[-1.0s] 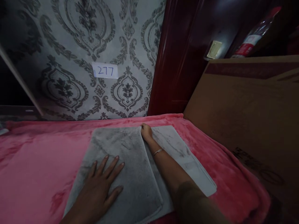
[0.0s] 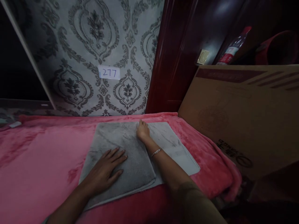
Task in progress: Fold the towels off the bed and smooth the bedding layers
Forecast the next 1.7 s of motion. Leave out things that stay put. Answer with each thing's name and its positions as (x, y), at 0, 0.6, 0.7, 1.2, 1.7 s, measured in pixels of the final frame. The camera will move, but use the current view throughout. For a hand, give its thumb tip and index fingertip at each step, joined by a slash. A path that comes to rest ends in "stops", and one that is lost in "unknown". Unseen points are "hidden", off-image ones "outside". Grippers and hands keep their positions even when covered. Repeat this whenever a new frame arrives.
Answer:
left hand: (121, 171)/(128, 157) (110, 156)/(110, 148) (110, 156)/(112, 148) (117, 156)/(120, 156) (135, 139)/(137, 133)
right hand: (137, 128)/(137, 120) (121, 144)/(125, 134) (123, 147)/(126, 137) (132, 159)/(128, 152) (115, 168)/(110, 155)

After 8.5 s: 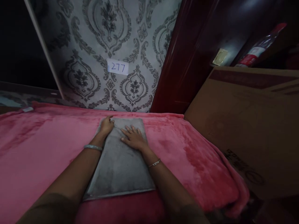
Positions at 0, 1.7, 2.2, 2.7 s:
right hand: (120, 141)/(120, 131) (122, 165)/(114, 152) (129, 136)/(126, 130) (127, 137)/(125, 130)

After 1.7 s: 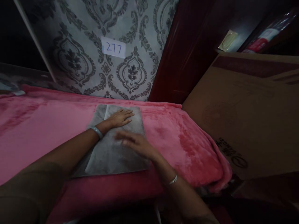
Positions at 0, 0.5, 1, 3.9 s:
grey towel: (116, 141) (116, 141) (116, 141) (106, 144)
left hand: (131, 120)/(134, 115) (127, 150)/(131, 135) (114, 165)/(123, 149) (124, 103)/(117, 102)
right hand: (116, 147)/(109, 136) (125, 123)/(122, 117) (123, 123)/(121, 117) (125, 117)/(114, 112)

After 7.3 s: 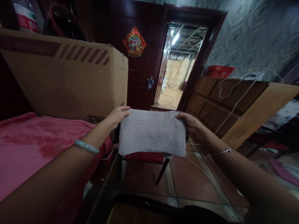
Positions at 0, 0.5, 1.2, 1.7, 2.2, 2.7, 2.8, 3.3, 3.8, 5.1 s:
left hand: (132, 112)/(133, 108) (141, 110)/(137, 101) (147, 132)/(144, 115) (35, 188)/(34, 171) unknown
right hand: (175, 116)/(170, 113) (161, 114)/(161, 101) (149, 128)/(149, 115) unknown

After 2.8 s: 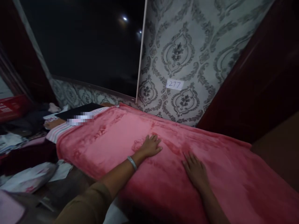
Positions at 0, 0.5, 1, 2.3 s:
left hand: (161, 148)/(161, 141) (157, 144)/(157, 145) (155, 143)/(155, 145) (137, 139)/(137, 133)
right hand: (184, 161)/(182, 152) (184, 164)/(184, 155) (185, 172)/(181, 159) (184, 161)/(181, 153)

